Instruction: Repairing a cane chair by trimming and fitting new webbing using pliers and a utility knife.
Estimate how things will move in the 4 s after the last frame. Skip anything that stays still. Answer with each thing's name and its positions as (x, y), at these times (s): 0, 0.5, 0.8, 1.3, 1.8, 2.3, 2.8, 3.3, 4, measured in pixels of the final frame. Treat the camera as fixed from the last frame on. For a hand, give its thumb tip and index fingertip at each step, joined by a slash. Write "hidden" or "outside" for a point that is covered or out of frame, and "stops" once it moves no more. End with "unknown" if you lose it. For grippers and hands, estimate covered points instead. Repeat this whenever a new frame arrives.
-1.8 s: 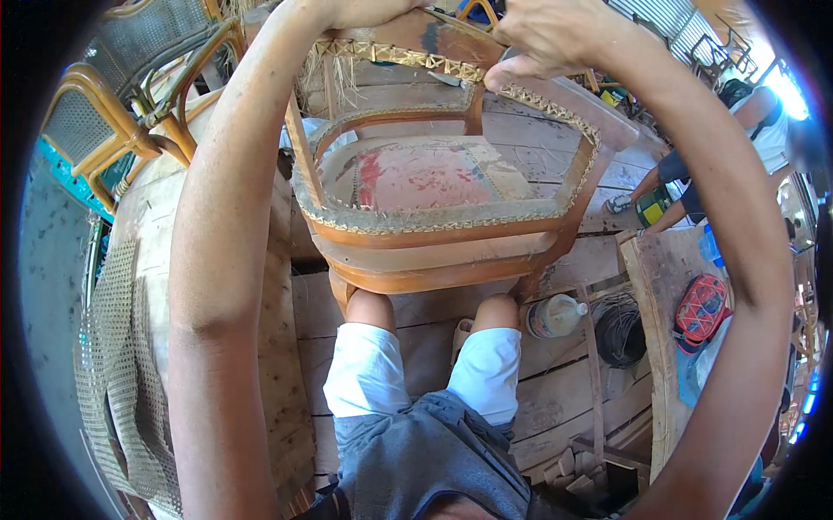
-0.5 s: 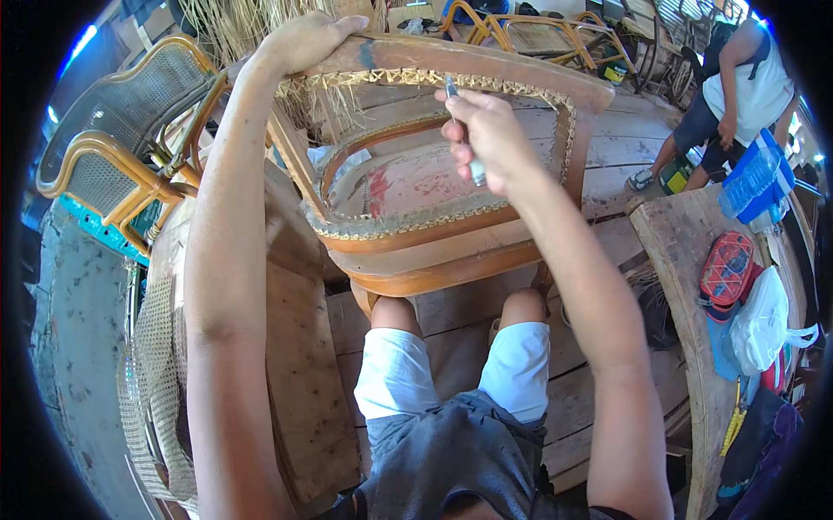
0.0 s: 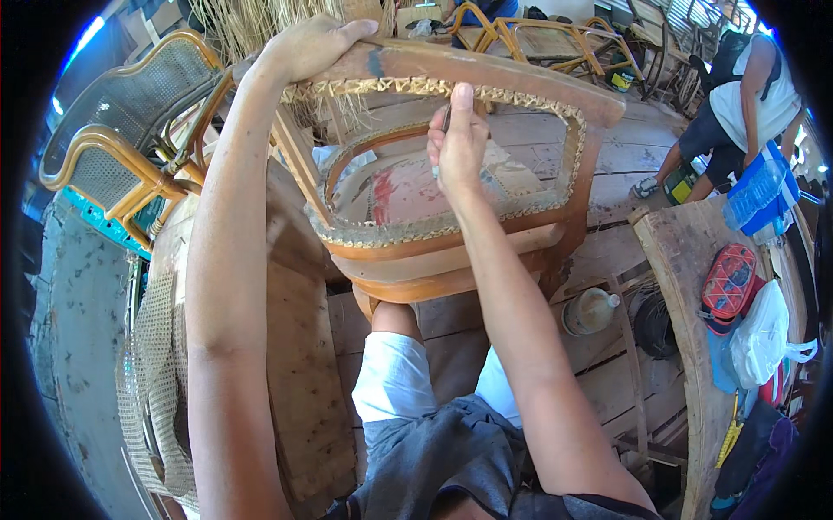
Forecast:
small knife with pale blue handle: (444, 133) (464, 164) (491, 203) (506, 303) (512, 363) (446, 367) (444, 408) (436, 388) (474, 369)
short cane strand: hidden hidden (490, 152) (460, 200) (431, 354) (424, 370) (437, 381) (420, 369) hidden
left hand: (371, 28)/(342, 45) (359, 43)/(332, 65) (350, 28)/(317, 59) (472, 191)/(503, 169) (433, 365)/(431, 369) (429, 382)/(426, 373) (435, 391)/(435, 389) (411, 367)/(409, 383) (332, 366)/(335, 357)
right hand: (467, 89)/(439, 127) (469, 128)/(455, 167) (491, 185)/(474, 220) (500, 204)/(478, 252) (508, 364)/(500, 373) (441, 370)/(449, 380) (440, 404)/(430, 418) (436, 400)/(443, 398) (468, 378)/(470, 371)

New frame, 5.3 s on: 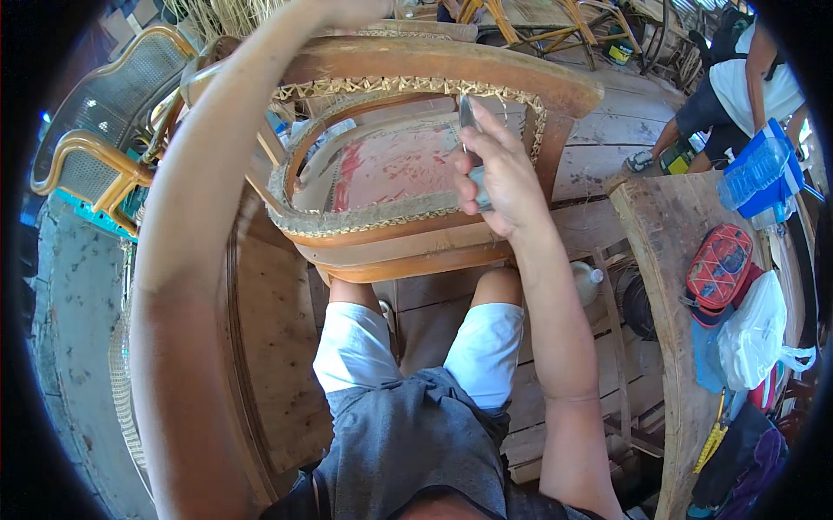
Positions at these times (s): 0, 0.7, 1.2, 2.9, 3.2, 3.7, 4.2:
small knife with pale blue handle: (472, 149) (476, 146) (448, 135) (462, 119) (462, 178) (488, 150) (477, 118)
left hand: outside/(368, 1) (386, 26)/(378, 28) (388, 32)/(376, 33) (388, 30)/(379, 33) (391, 31)/(385, 32) (379, 29)/(370, 32) (380, 27)/(376, 31)
right hand: (464, 132)/(464, 105) (465, 131)/(455, 108) (471, 93)/(436, 136) (473, 101)/(451, 114) (474, 146)/(459, 140) (475, 109)/(457, 108) (491, 94)/(458, 115)

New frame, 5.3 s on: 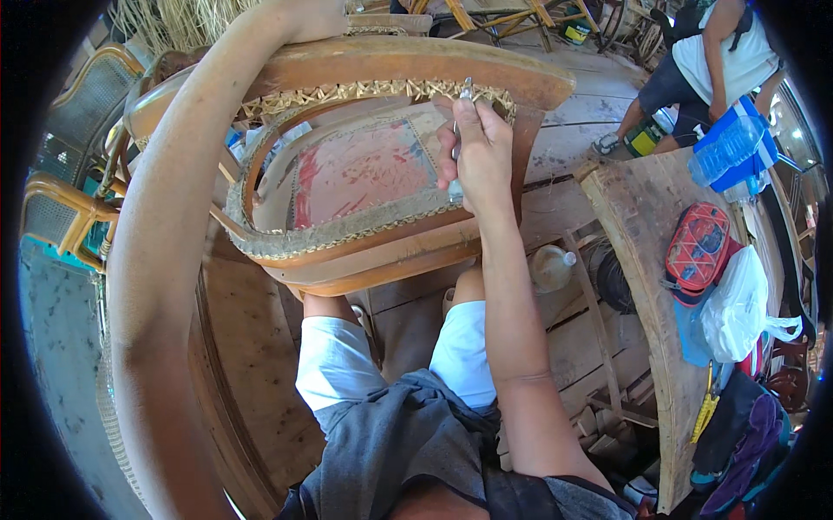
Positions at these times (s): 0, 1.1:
small knife with pale blue handle: (459, 140) (485, 144)
right hand: (457, 108)/(433, 115) (483, 117)/(466, 113)

